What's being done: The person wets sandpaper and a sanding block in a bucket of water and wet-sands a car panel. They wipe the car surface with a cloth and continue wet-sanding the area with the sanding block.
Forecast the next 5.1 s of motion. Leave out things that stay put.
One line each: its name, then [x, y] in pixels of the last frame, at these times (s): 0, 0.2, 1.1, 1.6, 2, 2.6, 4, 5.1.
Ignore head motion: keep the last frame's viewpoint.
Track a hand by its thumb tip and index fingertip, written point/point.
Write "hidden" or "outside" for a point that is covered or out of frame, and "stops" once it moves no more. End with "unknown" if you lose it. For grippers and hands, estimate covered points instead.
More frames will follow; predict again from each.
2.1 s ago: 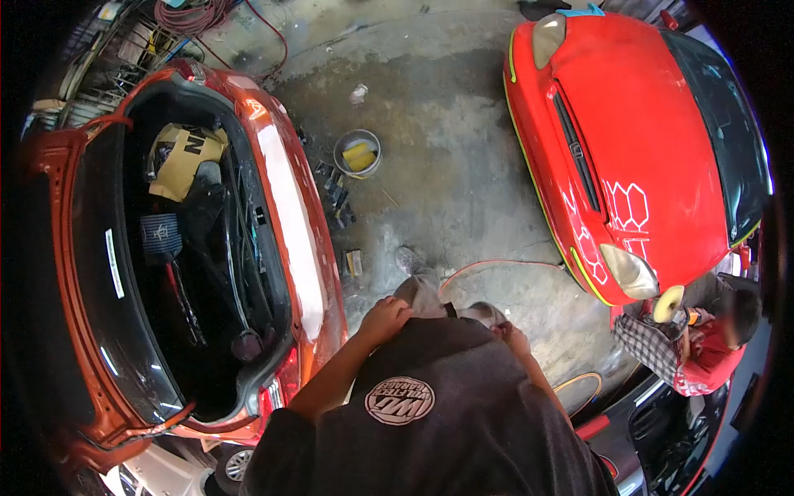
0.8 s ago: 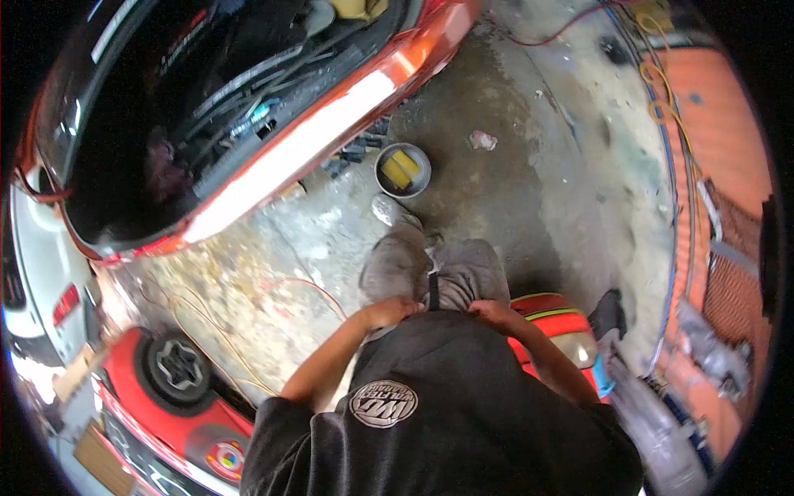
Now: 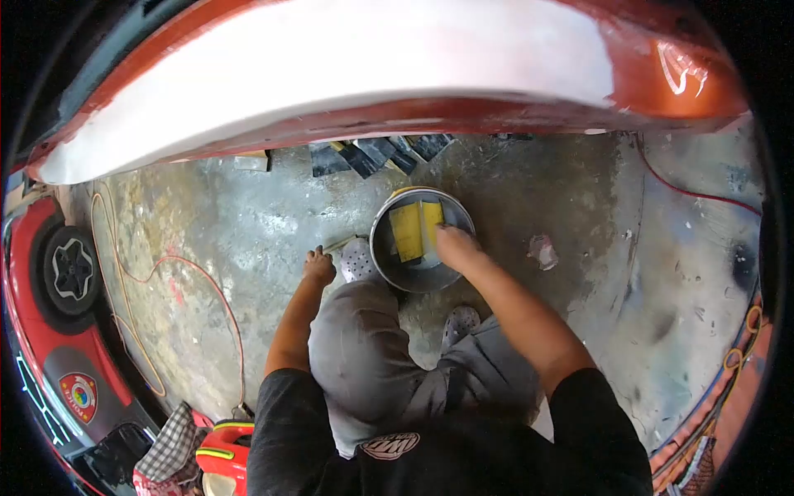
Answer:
yellow-backed black sandpaper sheet: [413, 231] [413, 231] [494, 191] [498, 193] [509, 191] [550, 244] [492, 229] [484, 233]
grey water bucket: [422, 241] [423, 238] [503, 214] stops
left hand: [328, 265]/[329, 259] [331, 249]/[328, 243] [490, 216]/[480, 206] [487, 198]/[470, 187] [487, 197]/[479, 187] [498, 192]/[495, 190] [477, 232]/[467, 218] [431, 142]/[380, 142]
right hand: [440, 243]/[438, 237] [445, 244]/[445, 241] [493, 206]/[505, 197] [506, 212]/[507, 204] [511, 205]/[507, 195] [549, 246]/[545, 228] [504, 218]/[509, 200] [503, 229]/[514, 222]

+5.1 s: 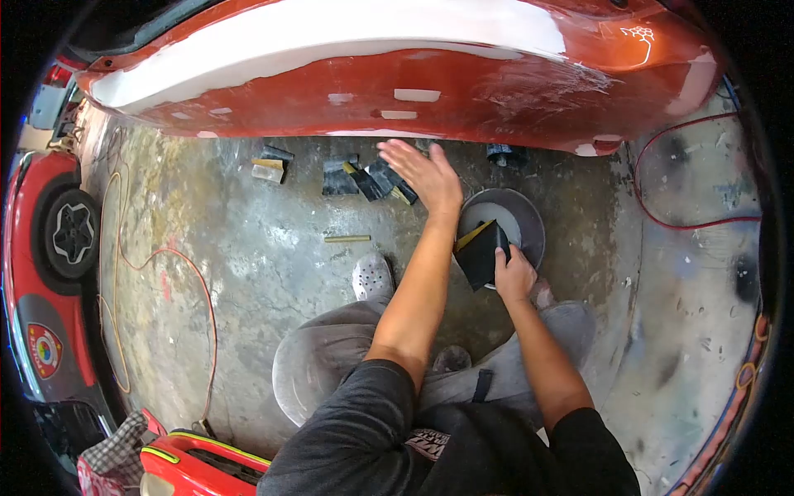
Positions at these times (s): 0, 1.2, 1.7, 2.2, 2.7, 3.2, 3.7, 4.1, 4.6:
yellow-backed black sandpaper sheet: [480, 253] [488, 251] [502, 246] [482, 253] [473, 241] [508, 252] [513, 224] [480, 202] [470, 198]
black sanding block: hidden hidden hidden hidden hidden hidden [543, 210] [498, 243] [507, 236]
left hand: [434, 146]/[388, 142] [403, 115]/[359, 128] [466, 130]/[419, 130] [359, 116]/[321, 130] [503, 148]/[461, 140] [547, 215]/[540, 170] [509, 212]/[509, 205] [475, 176]/[471, 180] [478, 183]/[464, 177]
right hand: [500, 249]/[510, 246] [498, 249]/[507, 248] [499, 250]/[509, 247] [498, 249]/[509, 246] [499, 255]/[507, 252] [530, 228]/[525, 221] [539, 214]/[532, 201] [503, 213]/[511, 202] [524, 210]/[497, 213]

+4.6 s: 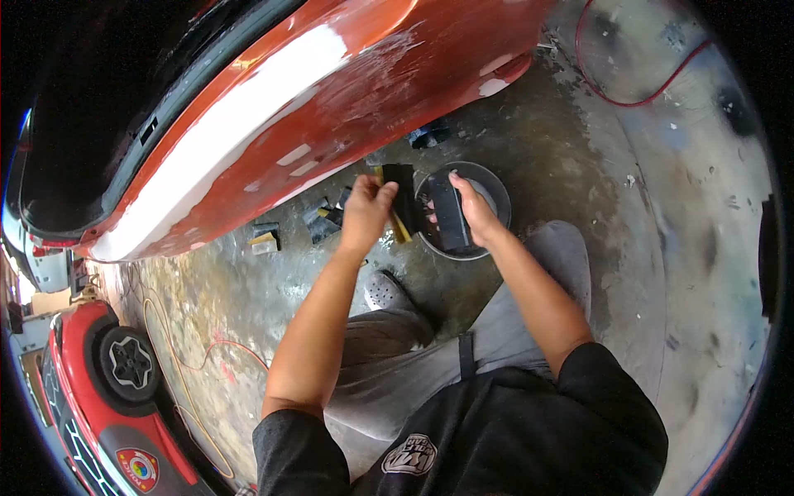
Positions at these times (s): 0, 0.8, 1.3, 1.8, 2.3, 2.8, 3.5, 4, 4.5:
yellow-backed black sandpaper sheet: [396, 198] [420, 188] [438, 192] [437, 193] [426, 175] [503, 159] [485, 160] [487, 143] [522, 128]
black sanding block: [448, 211] [452, 184] hidden hidden hidden hidden hidden hidden hidden
green cloth: hidden hidden hidden hidden hidden hidden [483, 190] [475, 160] [502, 97]
left hand: [392, 184]/[383, 183] [405, 183]/[407, 174] [414, 181]/[426, 177] [423, 188]/[424, 180] [418, 169]/[411, 168] [465, 210]/[451, 197] [458, 180]/[458, 166] [487, 163]/[471, 149] [493, 102]/[505, 55]
right hand: [449, 180]/[430, 195] [444, 193]/[462, 159] [429, 208]/[453, 168] [425, 209]/[449, 168] [432, 200]/[441, 150] [503, 185]/[512, 155] [481, 164]/[486, 158] [471, 159]/[488, 142] [515, 126]/[526, 126]

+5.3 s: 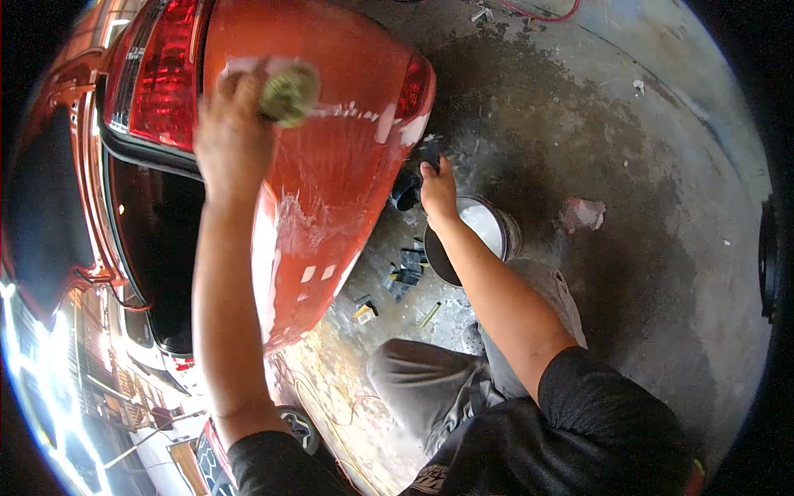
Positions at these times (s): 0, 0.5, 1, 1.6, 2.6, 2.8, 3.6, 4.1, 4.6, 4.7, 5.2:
yellow-backed black sandpaper sheet: [429, 156] [400, 130] [392, 127] [405, 95] [393, 123] [426, 84] [395, 122] [390, 134] [408, 82] [404, 90] [394, 116]
green cloth: [288, 94] [245, 85] [249, 86] [251, 76] stops
left hand: [256, 108]/[270, 57] [267, 102]/[241, 73] [260, 91]/[237, 76] [263, 87]/[243, 63] [262, 84]/[246, 63] stops
right hand: [424, 162]/[436, 149] [389, 135]/[404, 108] [387, 126]/[407, 104] [398, 102]/[414, 83] [388, 131]/[430, 109] [418, 89]/[437, 81] [388, 132]/[404, 122] [383, 143]/[401, 132] [402, 88]/[424, 75] [400, 92]/[421, 82] [389, 119]/[409, 109]

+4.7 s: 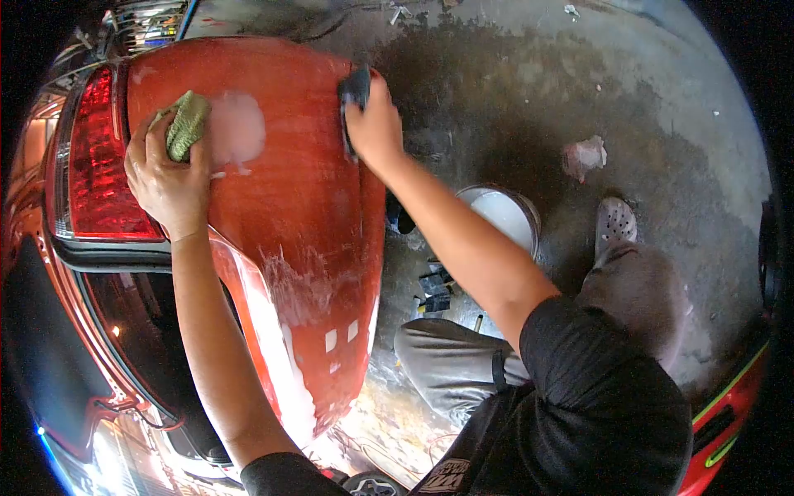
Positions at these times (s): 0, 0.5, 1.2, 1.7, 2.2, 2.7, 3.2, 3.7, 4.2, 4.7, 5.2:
yellow-backed black sandpaper sheet: [355, 94] [355, 126] [356, 137] [359, 100] [360, 121] [364, 156] [378, 106] [363, 115] [363, 94] [361, 90] [357, 129]
right hand: [352, 98]/[369, 79] [351, 131]/[369, 112] [353, 146]/[369, 134] [355, 114]/[374, 97] [358, 135]/[375, 114] [359, 165]/[378, 142] [370, 116]/[389, 104] [358, 128]/[375, 115] [358, 112]/[377, 104] [357, 104]/[374, 95] [352, 138]/[369, 127]

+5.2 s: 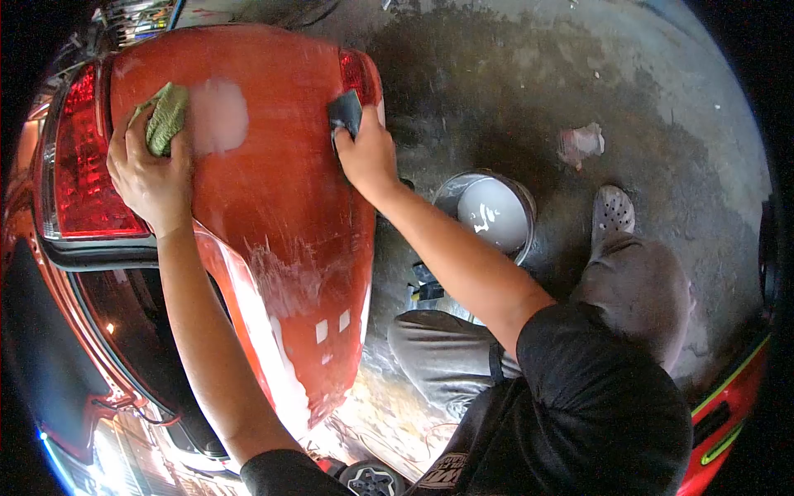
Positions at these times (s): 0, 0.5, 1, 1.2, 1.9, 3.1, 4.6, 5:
yellow-backed black sandpaper sheet: [345, 114] [345, 82] [345, 86] [345, 112] [391, 76] [387, 133] [362, 127] [364, 134]
right hand: [340, 123]/[358, 112] [340, 91]/[359, 76] [340, 94]/[361, 81] [341, 125]/[360, 112] [392, 92]/[404, 80] [375, 137]/[382, 125] [354, 122]/[370, 115] [355, 123]/[371, 116]

